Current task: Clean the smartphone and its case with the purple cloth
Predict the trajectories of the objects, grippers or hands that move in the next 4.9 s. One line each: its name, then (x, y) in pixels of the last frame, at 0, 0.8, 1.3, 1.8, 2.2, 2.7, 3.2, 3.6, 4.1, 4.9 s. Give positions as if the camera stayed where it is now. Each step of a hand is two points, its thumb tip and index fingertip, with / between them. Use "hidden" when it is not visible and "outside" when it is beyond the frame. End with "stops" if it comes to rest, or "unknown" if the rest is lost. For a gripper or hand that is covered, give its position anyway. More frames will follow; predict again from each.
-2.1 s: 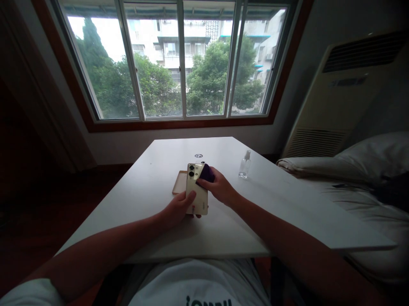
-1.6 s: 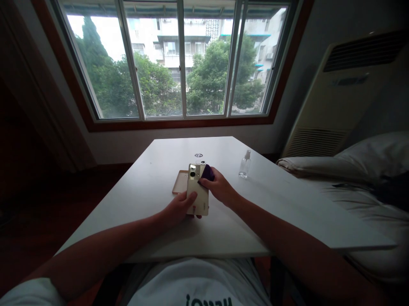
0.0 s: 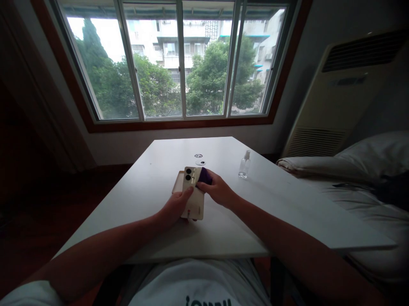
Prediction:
left hand: (194, 186)/(198, 199) (193, 187)/(196, 200) (194, 189)/(196, 200) (195, 190)/(196, 198) (195, 190)/(197, 199) (195, 191)/(197, 199) (199, 193)/(198, 203) stops

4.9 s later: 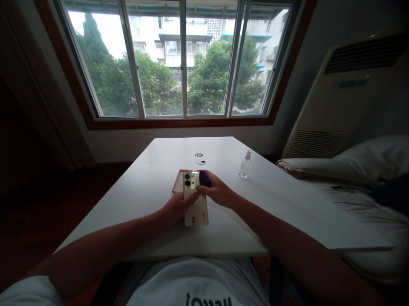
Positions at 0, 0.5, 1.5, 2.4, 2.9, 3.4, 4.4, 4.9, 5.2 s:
right hand: (197, 188)/(194, 175) (192, 190)/(196, 177) (197, 190)/(194, 176) (202, 185)/(194, 173) (199, 191)/(193, 174) (193, 192)/(196, 179) (198, 174)/(198, 180) (201, 174)/(197, 175) (199, 178)/(196, 173)

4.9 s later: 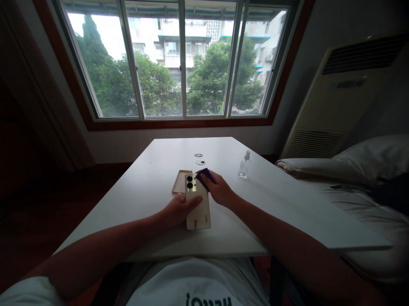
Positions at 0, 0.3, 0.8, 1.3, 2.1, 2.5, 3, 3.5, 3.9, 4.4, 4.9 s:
purple cloth: (204, 177) (205, 178) (203, 179) (200, 178) (202, 175) (204, 177) (201, 179) (205, 185) (199, 184) (205, 181) (203, 184)
left hand: (202, 198)/(202, 204) (201, 197)/(201, 203) (202, 196)/(201, 203) (204, 201)/(202, 209) (207, 206)/(205, 213) (205, 205)/(204, 212) (205, 206)/(204, 213) (204, 202)/(201, 209) (204, 201)/(200, 210) (204, 199)/(203, 206) (205, 201)/(202, 207)
right hand: (201, 174)/(197, 175) (199, 178)/(196, 173) (196, 183)/(196, 170) (200, 179)/(198, 171) (193, 175)/(197, 175) (199, 174)/(197, 173) (201, 182)/(196, 171) (199, 196)/(197, 182) (190, 192)/(199, 179) (198, 181)/(197, 178) (198, 193)/(197, 179)

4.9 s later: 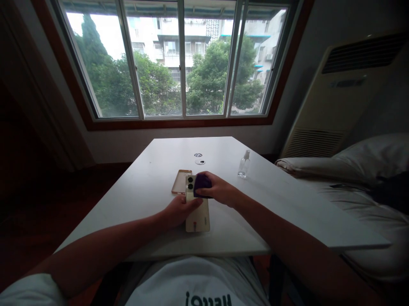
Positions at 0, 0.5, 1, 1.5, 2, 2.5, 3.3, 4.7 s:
cream smartphone: (197, 202) (198, 202) (197, 203) (201, 205) (198, 203) (190, 191) (189, 189) (189, 195)
purple cloth: (202, 184) (197, 183) (201, 182) (201, 178) (202, 180) (199, 189) (198, 184) (206, 176)
left hand: (203, 200)/(200, 206) (203, 201)/(200, 208) (203, 199)/(201, 206) (206, 204)/(203, 211) (204, 201)/(201, 208) (184, 181)/(193, 195) (183, 181)/(191, 200) (181, 173)/(187, 190)
right hand: (196, 193)/(195, 178) (187, 188)/(198, 178) (194, 180)/(196, 177) (195, 174)/(198, 181) (194, 179)/(196, 179) (194, 198)/(190, 187) (193, 180)/(193, 190) (198, 180)/(203, 167)

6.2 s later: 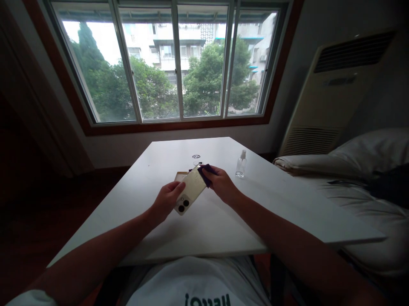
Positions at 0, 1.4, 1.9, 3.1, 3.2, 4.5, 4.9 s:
cream smartphone: (190, 190) (199, 171) (201, 176) (198, 186) (198, 185) (199, 174) (198, 175)
purple cloth: (206, 173) (215, 166) (212, 166) (208, 169) (209, 168) (205, 178) (204, 180)
left hand: (187, 182)/(188, 189) (190, 187)/(192, 197) (194, 193)/(192, 197) (204, 210)/(203, 207) (204, 211)/(203, 208) (192, 190)/(190, 187) (194, 194)/(189, 183)
right hand: (202, 168)/(199, 168) (207, 165)/(210, 162) (203, 169)/(206, 163) (200, 172)/(202, 161) (201, 170)/(201, 161) (197, 185)/(200, 173) (196, 187)/(199, 174)

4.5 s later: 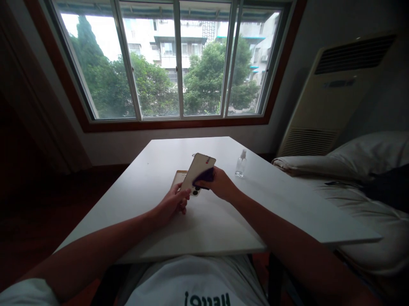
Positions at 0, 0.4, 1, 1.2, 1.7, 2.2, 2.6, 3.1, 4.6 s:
cream smartphone: (198, 174) (197, 174) (199, 169) (199, 170) (201, 176) (191, 173) (186, 191) (195, 172) (197, 180)
purple cloth: (204, 178) (203, 180) (203, 176) (204, 176) (214, 167) (213, 169) (197, 188) (208, 173) (215, 165)
left hand: (191, 190)/(189, 187) (193, 194)/(188, 183) (196, 195)/(192, 198) (196, 197)/(194, 199) (194, 192)/(194, 193) (172, 171)/(172, 174) (178, 176)/(178, 179) (197, 197)/(196, 201) (191, 194)/(187, 201)
right hand: (196, 185)/(199, 173) (195, 187)/(198, 173) (195, 179)/(200, 168) (196, 178)/(202, 166) (207, 167)/(215, 152) (207, 171)/(212, 152) (192, 197)/(191, 172) (200, 172)/(206, 160) (207, 166)/(211, 156)

